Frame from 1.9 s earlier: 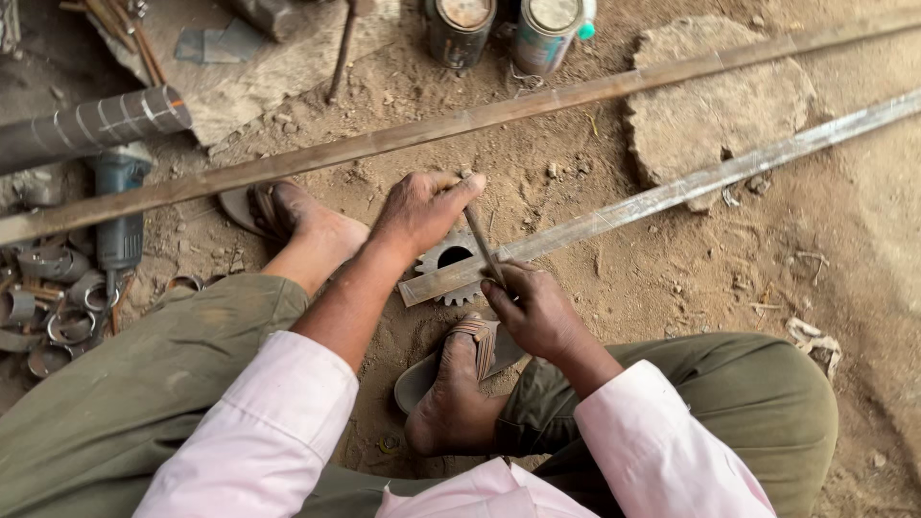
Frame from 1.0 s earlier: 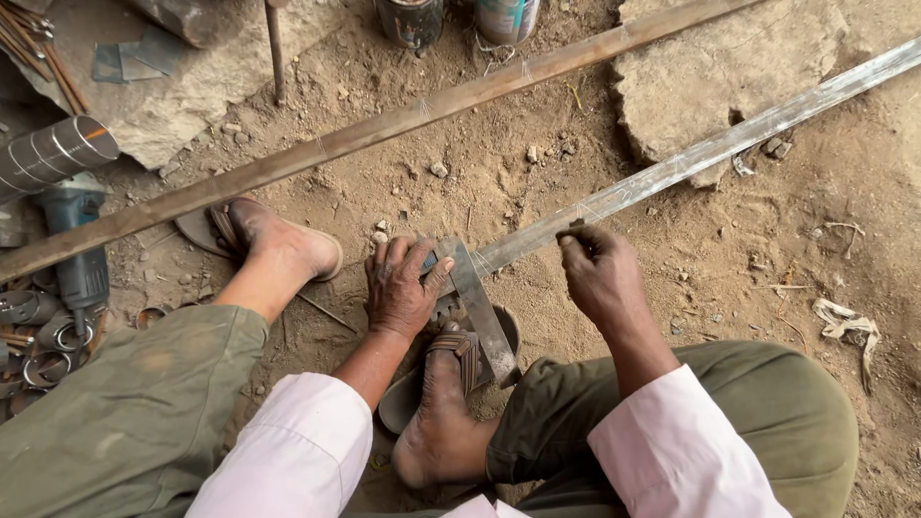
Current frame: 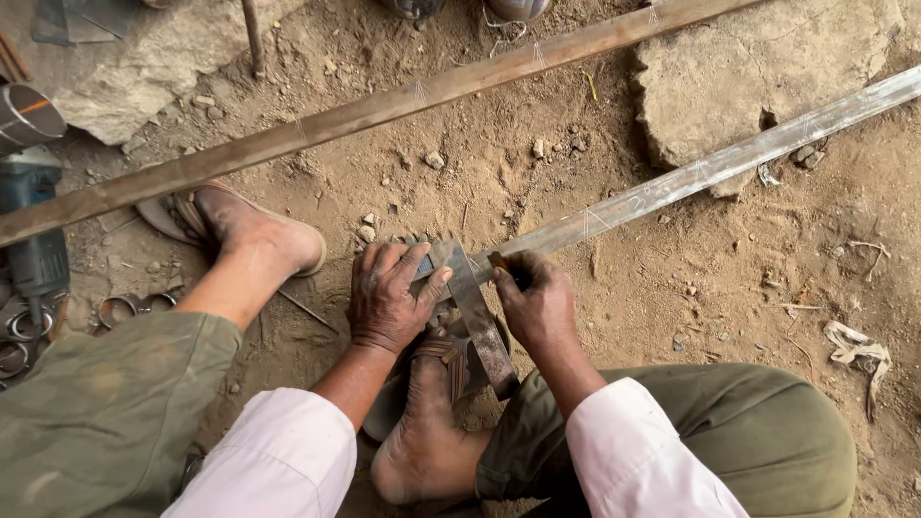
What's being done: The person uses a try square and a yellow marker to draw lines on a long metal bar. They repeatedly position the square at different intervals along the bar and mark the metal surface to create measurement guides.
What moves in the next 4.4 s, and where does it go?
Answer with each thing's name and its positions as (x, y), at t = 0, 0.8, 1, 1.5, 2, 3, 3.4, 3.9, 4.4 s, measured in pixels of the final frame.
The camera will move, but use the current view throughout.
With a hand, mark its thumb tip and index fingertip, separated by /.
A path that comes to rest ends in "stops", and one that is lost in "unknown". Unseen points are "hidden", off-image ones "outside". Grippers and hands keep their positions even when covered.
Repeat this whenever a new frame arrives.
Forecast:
yellow marker: (499, 262) (482, 259) (481, 258) (479, 260) (491, 268) (515, 284) (494, 264) hidden hidden
right hand: (497, 269)/(496, 265) (482, 271)/(484, 271) (481, 270)/(482, 267) (480, 269)/(481, 270) (503, 290)/(498, 284) (513, 289)/(522, 286) (494, 273)/(494, 269) (496, 323)/(497, 317) (479, 286)/(488, 281)

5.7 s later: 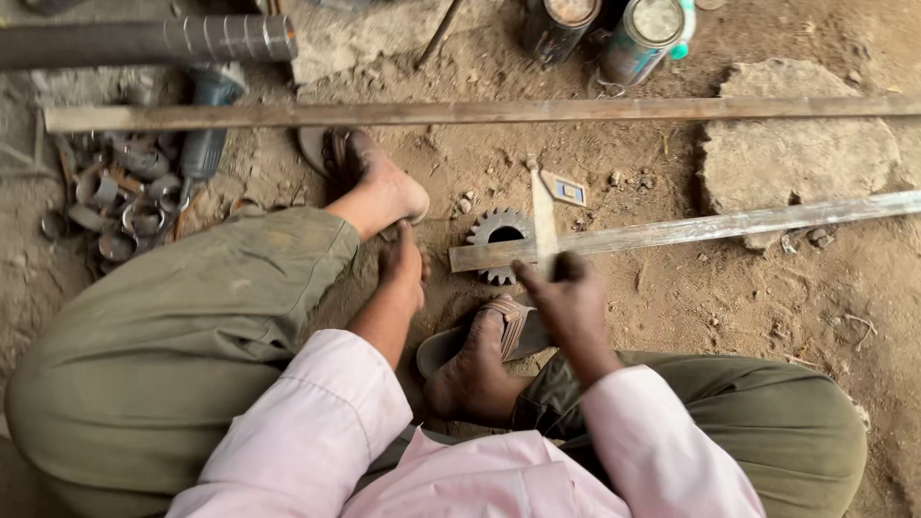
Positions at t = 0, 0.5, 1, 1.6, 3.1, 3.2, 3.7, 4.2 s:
metal try square: (547, 223) (465, 255) (483, 265) (481, 264) (476, 255) stops
yellow marker: hidden hidden (535, 213) (538, 210) (521, 189) (519, 187) hidden hidden
left hand: (404, 221)/(420, 242) (467, 260)/(468, 265) (489, 266)/(465, 263) (483, 263)/(464, 262) (479, 262)/(485, 264) stops
right hand: (517, 268)/(551, 263) (461, 302)/(486, 301) (507, 237)/(524, 213) (517, 248)/(527, 207) (501, 221)/(507, 195) (499, 210)/(506, 190) (474, 243)/(481, 198) (470, 244)/(478, 198)

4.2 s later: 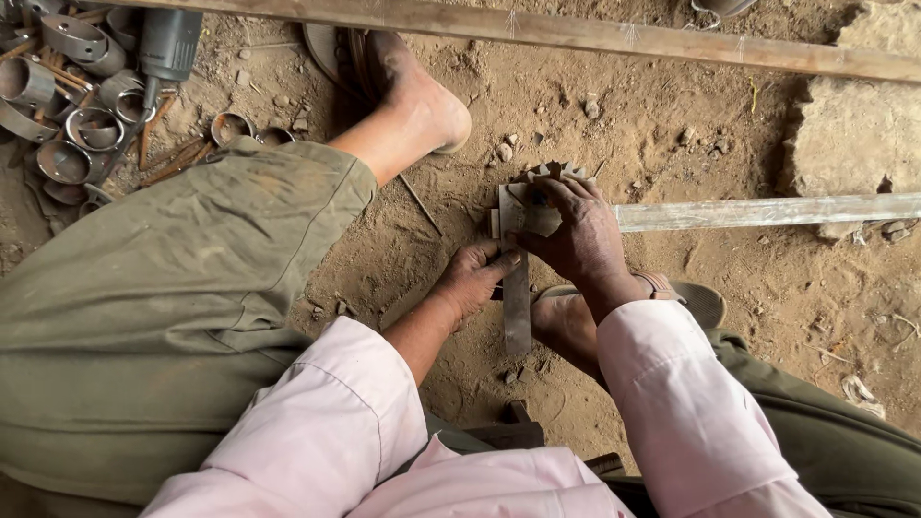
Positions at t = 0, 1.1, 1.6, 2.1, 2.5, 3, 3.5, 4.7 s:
left hand: (516, 257)/(525, 252) (547, 164)/(546, 157) (457, 224)/(456, 233) (504, 245)/(492, 240) (502, 240)/(495, 241) (502, 244)/(505, 249) stops
right hand: (514, 240)/(533, 179) (521, 244)/(542, 182) (517, 246)/(539, 180) (514, 244)/(533, 183) (534, 224)/(534, 177) (555, 212)/(544, 177) stops

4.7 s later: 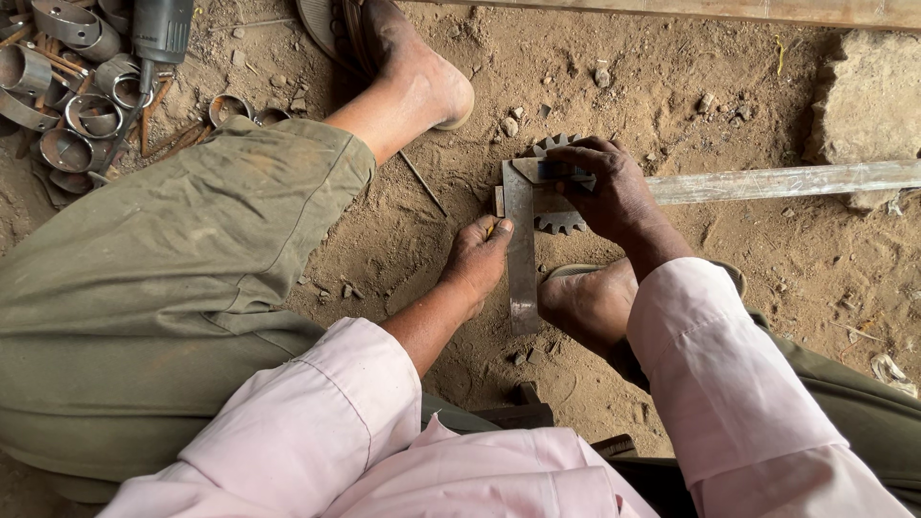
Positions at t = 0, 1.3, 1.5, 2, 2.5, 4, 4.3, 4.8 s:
yellow marker: (492, 230) (467, 238) (469, 224) (499, 192) stops
left hand: (508, 223)/(517, 236) (470, 221)/(489, 221) (469, 208)/(493, 206) (505, 198)/(496, 188) (510, 204)/(509, 211) (506, 207)/(504, 210) stops
right hand: (561, 189)/(550, 154) (529, 222)/(560, 161) (530, 220)/(562, 161) (532, 218)/(566, 159) (529, 211)/(559, 163) stops

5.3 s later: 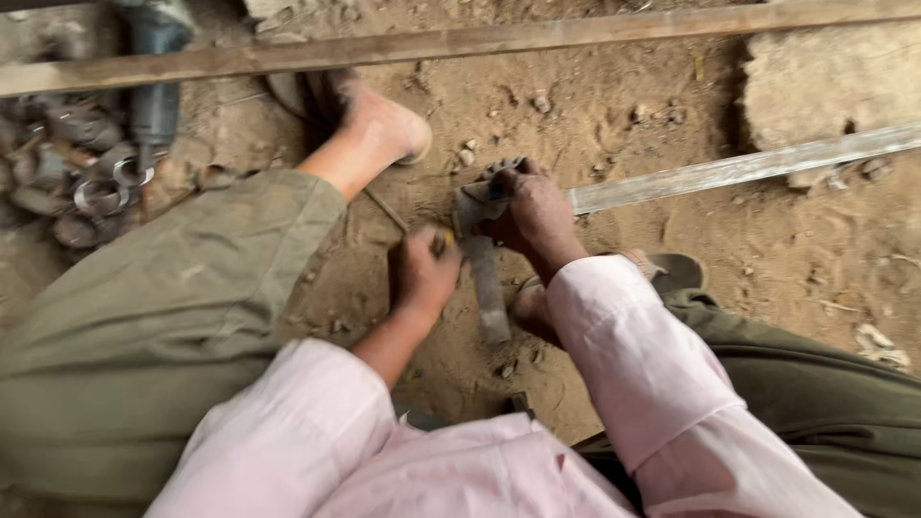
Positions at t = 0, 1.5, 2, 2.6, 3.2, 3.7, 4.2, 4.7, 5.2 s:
yellow marker: (445, 239) hidden hidden hidden hidden hidden hidden (443, 271) (451, 228)
left hand: (455, 251)/(453, 252) (466, 238)/(469, 245) (470, 242)/(475, 245) (470, 241)/(474, 244) (471, 240)/(475, 244) (470, 241)/(473, 243) (469, 241)/(473, 243) (444, 246)/(448, 252) (451, 222)/(444, 208)
right hand: (483, 229)/(499, 183) (487, 211)/(484, 177) (497, 207)/(492, 178) (498, 205)/(494, 177) (500, 205)/(493, 176) (489, 215)/(493, 176) (472, 231)/(493, 179) (469, 223)/(495, 181) (471, 223)/(497, 178)

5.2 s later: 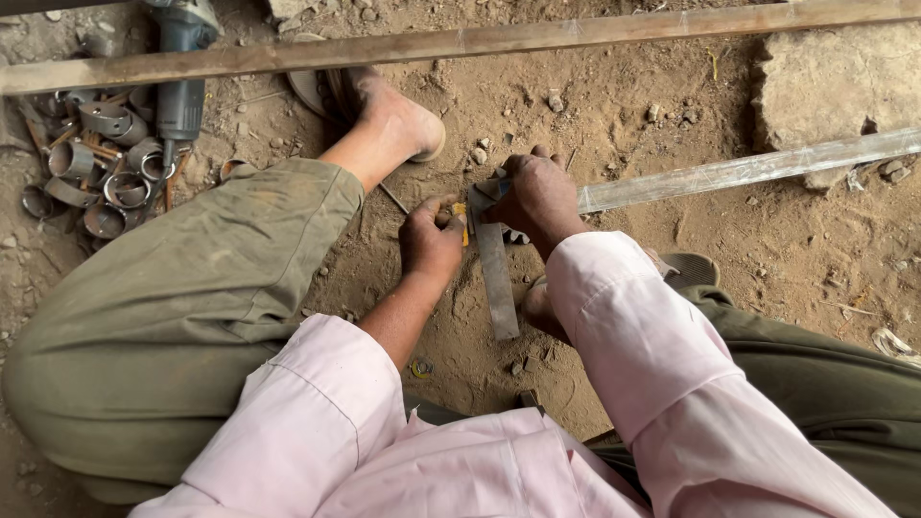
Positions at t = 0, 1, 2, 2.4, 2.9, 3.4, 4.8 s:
metal try square: (491, 250) (492, 249) (492, 250) (496, 250) (496, 252) (505, 238) (541, 209)
yellow marker: (460, 222) (467, 228) (467, 228) (457, 209) (473, 237) (506, 283) (523, 237)
left hand: (461, 216)/(453, 202) (467, 237)/(470, 237) (466, 244)/(471, 247) (464, 214)/(457, 209) (476, 253)/(473, 246) (515, 269)/(512, 266) (512, 235)/(509, 234)
right hand: (481, 216)/(507, 173) (482, 211)/(503, 175) (481, 220)/(504, 176) (486, 212)/(507, 171) (482, 217)/(507, 175) (509, 203)/(550, 171) (532, 248)/(525, 260)

